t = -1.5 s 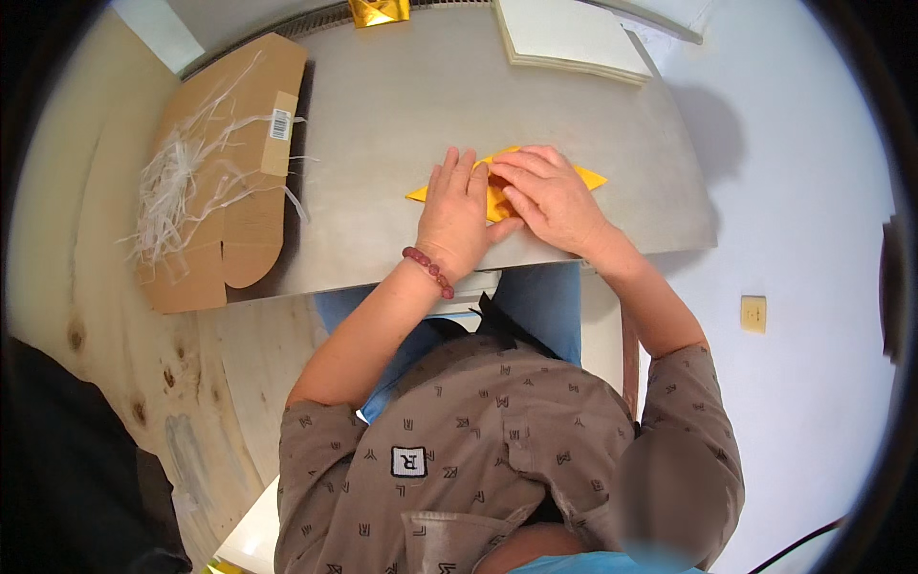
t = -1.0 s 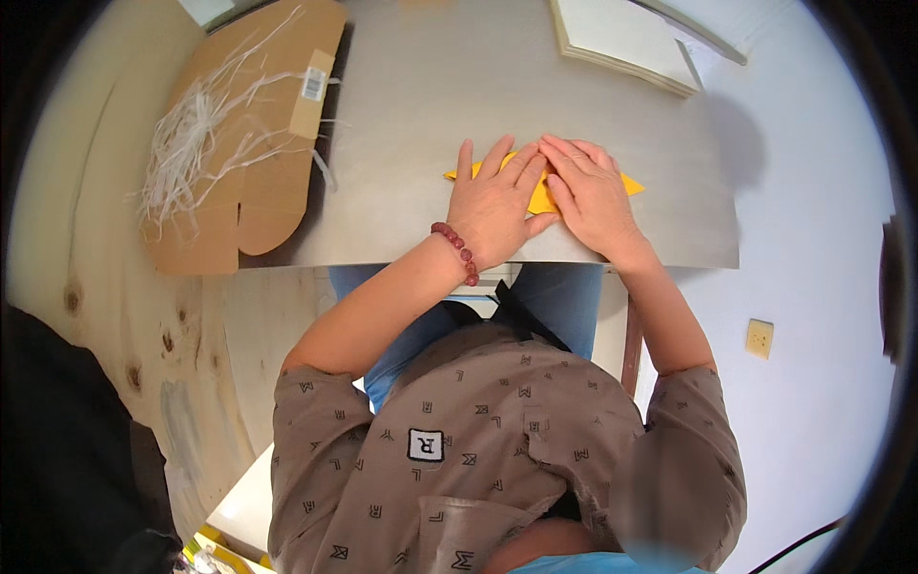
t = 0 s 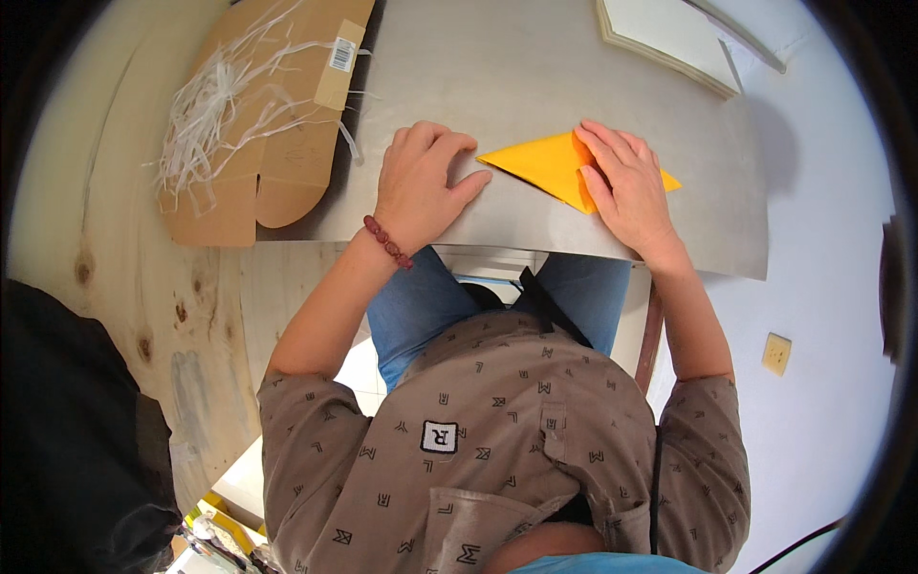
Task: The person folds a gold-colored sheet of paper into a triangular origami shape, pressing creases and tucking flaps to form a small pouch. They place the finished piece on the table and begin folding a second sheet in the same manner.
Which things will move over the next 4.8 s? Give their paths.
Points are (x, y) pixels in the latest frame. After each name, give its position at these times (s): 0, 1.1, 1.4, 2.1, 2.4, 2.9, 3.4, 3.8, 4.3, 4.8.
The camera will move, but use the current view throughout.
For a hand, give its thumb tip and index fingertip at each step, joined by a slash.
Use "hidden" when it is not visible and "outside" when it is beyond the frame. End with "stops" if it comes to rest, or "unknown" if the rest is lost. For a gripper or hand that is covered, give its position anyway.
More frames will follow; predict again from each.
gold paper sheet: (574, 171) (605, 176) (604, 159) (609, 204) (606, 213) (616, 223) (590, 174) (577, 169) (585, 167) (587, 165)
left hand: (475, 173)/(472, 148) (544, 156)/(534, 156) (553, 148)/(549, 129) (555, 148)/(559, 145) (549, 142)/(549, 152) (541, 122)/(548, 141) (492, 137)/(491, 148) (524, 171)/(530, 158) (523, 178)/(529, 163) (519, 189)/(529, 167)
right hand: (588, 169)/(582, 132) (611, 138)/(596, 108) (610, 145)/(602, 131) (614, 173)/(609, 163) (611, 175)/(605, 169) (609, 166)/(607, 165) (591, 134)/(586, 137) (577, 136)/(569, 121) (594, 221)/(585, 202) (606, 202)/(608, 185)

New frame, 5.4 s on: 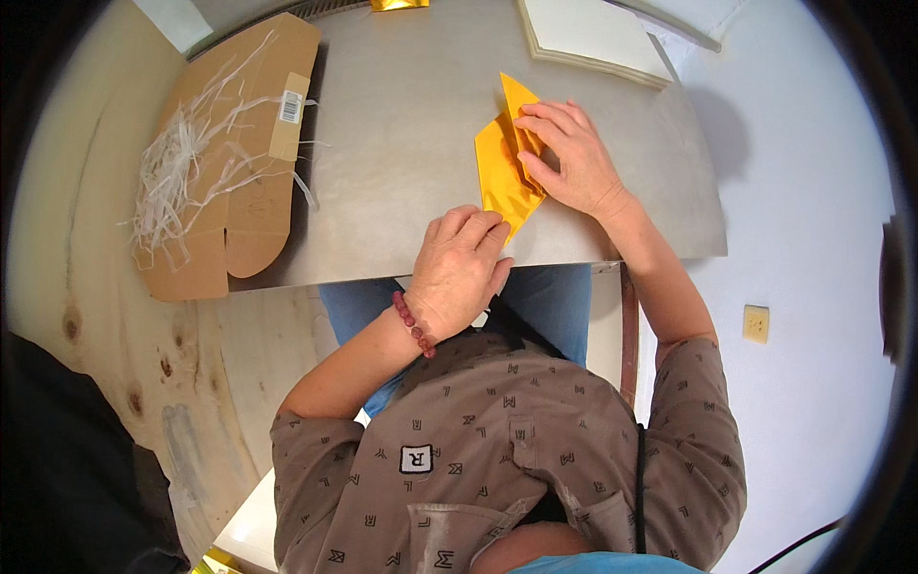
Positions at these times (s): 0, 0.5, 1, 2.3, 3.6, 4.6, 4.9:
right hand: (526, 154)/(521, 122) (499, 151)/(497, 123) (522, 155)/(504, 131) unknown

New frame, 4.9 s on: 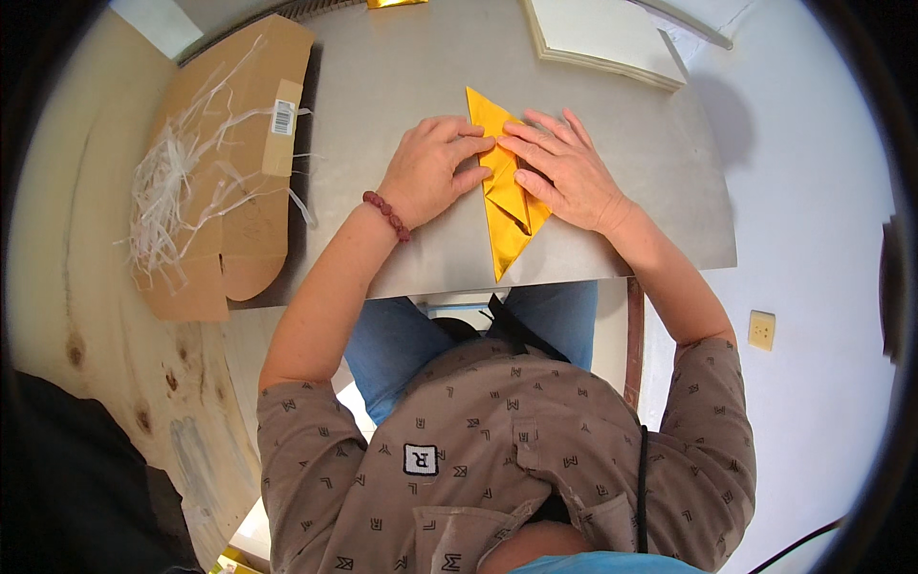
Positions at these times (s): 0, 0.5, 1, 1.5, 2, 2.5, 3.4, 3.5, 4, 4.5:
gold paper sheet: (503, 182) (506, 182) (505, 182) (506, 184) (514, 234) (517, 227) (521, 206) (523, 206) (530, 234) (527, 227)
left hand: (480, 170)/(489, 141) (481, 170)/(486, 143) (480, 168)/(485, 138) (487, 181)/(486, 140) (503, 262)/(499, 195) (501, 258)/(502, 186) (506, 236)/(502, 191) (506, 235)/(501, 191) (520, 271)/(519, 223) (519, 257)/(518, 248)
right hand: (518, 173)/(505, 138) (523, 194)/(503, 154) (551, 261)/(527, 223) (551, 277)/(534, 231) (541, 291)/(537, 276) (547, 282)/(547, 269) (550, 252)/(565, 250) (556, 258)/(570, 255) (538, 287)/(523, 284) (546, 295)/(539, 270)

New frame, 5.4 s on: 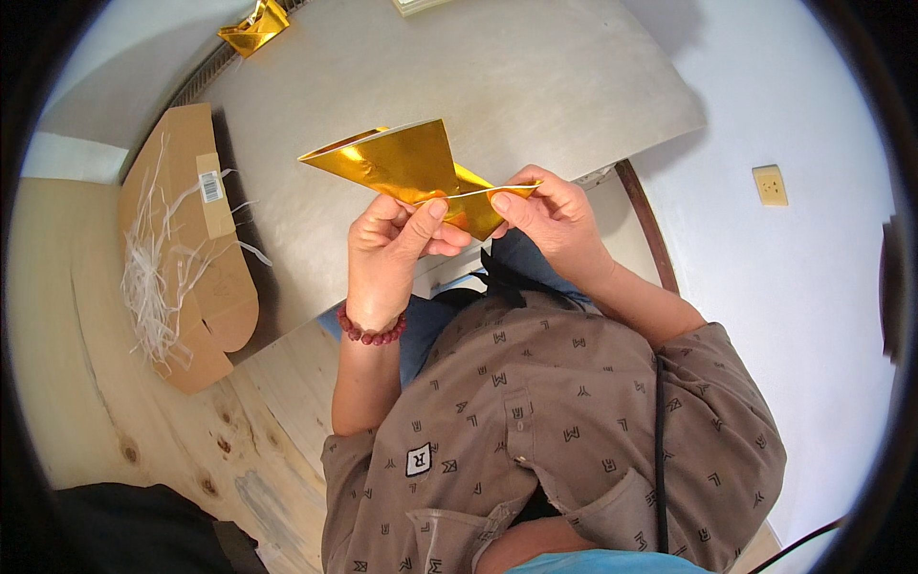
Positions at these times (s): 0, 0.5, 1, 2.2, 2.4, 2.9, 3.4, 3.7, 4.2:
gold paper sheet: (430, 175) (428, 175) (424, 167) (433, 145) (432, 145) (420, 156) (421, 152) (430, 150) (427, 140)
left hand: (432, 202)/(437, 198) (435, 202)/(439, 200) (430, 192)/(435, 193) (434, 180)/(441, 189) (431, 178)/(435, 192) (412, 179)/(420, 190) (415, 171)/(425, 189) (421, 168)/(426, 195) (423, 159)/(425, 189)
right hand: (495, 201)/(489, 200) (507, 184)/(492, 196) (518, 170)/(497, 180) (521, 169)/(508, 160) (518, 171)/(505, 163) (511, 158)/(494, 171) (508, 171)/(497, 181) (509, 177)/(499, 183) (503, 185)/(484, 185)

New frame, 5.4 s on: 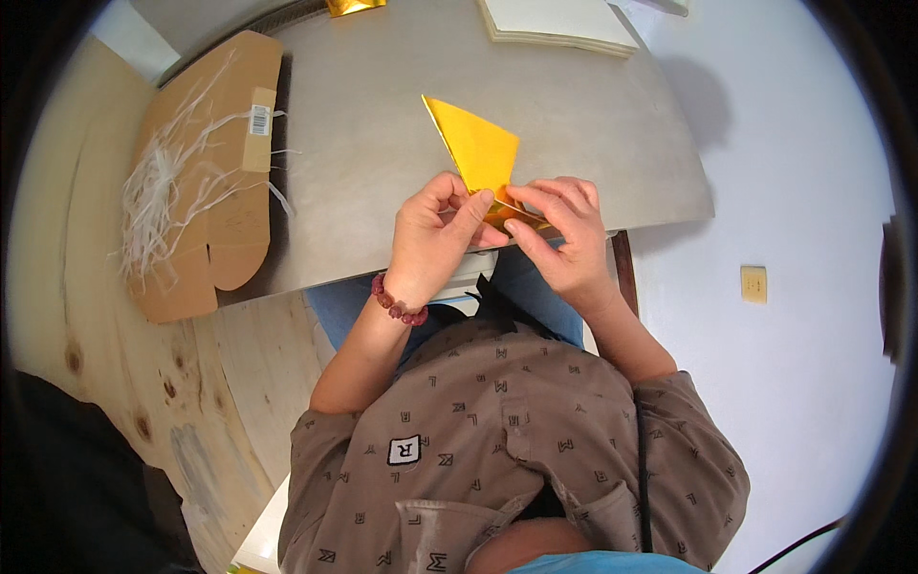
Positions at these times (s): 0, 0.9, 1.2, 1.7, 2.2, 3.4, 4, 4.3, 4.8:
gold paper sheet: (485, 165) (525, 155) (553, 246) (540, 257) (529, 261) (515, 273) (519, 258) (514, 197) (483, 169)
left hand: (483, 191)/(476, 207) (501, 218)/(490, 179) (490, 246)/(499, 227) (501, 239)/(495, 230) (517, 241)/(500, 246) (495, 248)/(486, 257) (491, 235)/(483, 229) (458, 189)/(423, 170) (488, 193)/(503, 218)
right hand: (516, 229)/(519, 199) (519, 216)/(520, 201) (599, 212)/(596, 185) (535, 238)/(531, 221) (530, 240)/(532, 236) (533, 260)/(537, 253) (540, 250)/(540, 242) (543, 210)/(548, 207) (514, 227)/(513, 206)

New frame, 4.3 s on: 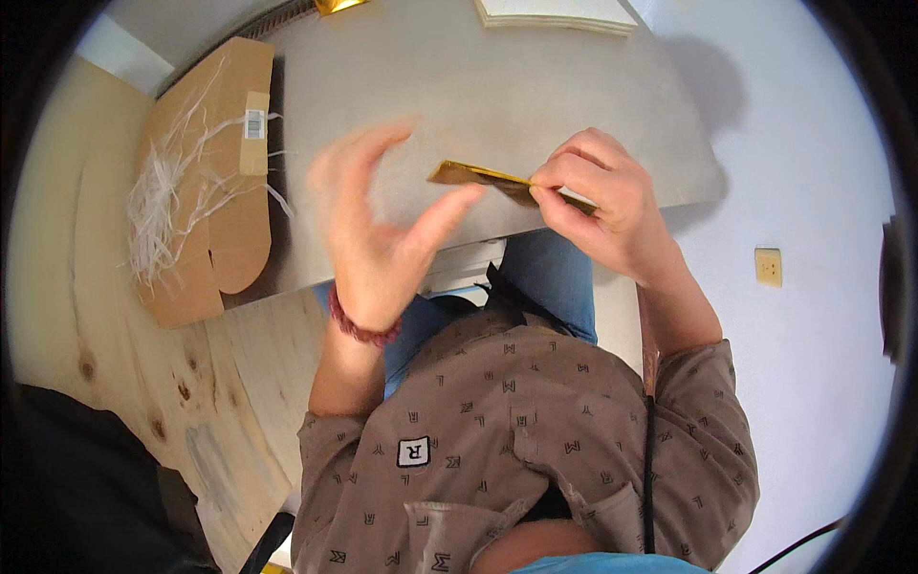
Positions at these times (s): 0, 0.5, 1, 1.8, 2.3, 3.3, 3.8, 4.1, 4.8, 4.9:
gold paper sheet: (509, 184) (477, 156) (519, 223) (512, 216) (489, 195) (485, 192) (497, 172) (492, 166) (481, 189) (478, 188)
left hand: (449, 179)/(411, 162) (484, 181)/(503, 206) (505, 230)/(504, 247) (500, 186)/(505, 181) (481, 157)/(484, 149) (495, 202)/(497, 193) (489, 224)/(488, 204) (496, 227)/(487, 219) (484, 221)/(478, 215) (484, 221)/(481, 213)
right hand: (541, 196)/(545, 192) (513, 214)/(510, 192) (509, 191)/(525, 213) (509, 214)/(538, 222) (514, 226)/(514, 231) (530, 225)/(514, 206) (536, 212)/(527, 197) (535, 210)/(527, 196) (532, 214)/(524, 195) (531, 213)/(521, 188)

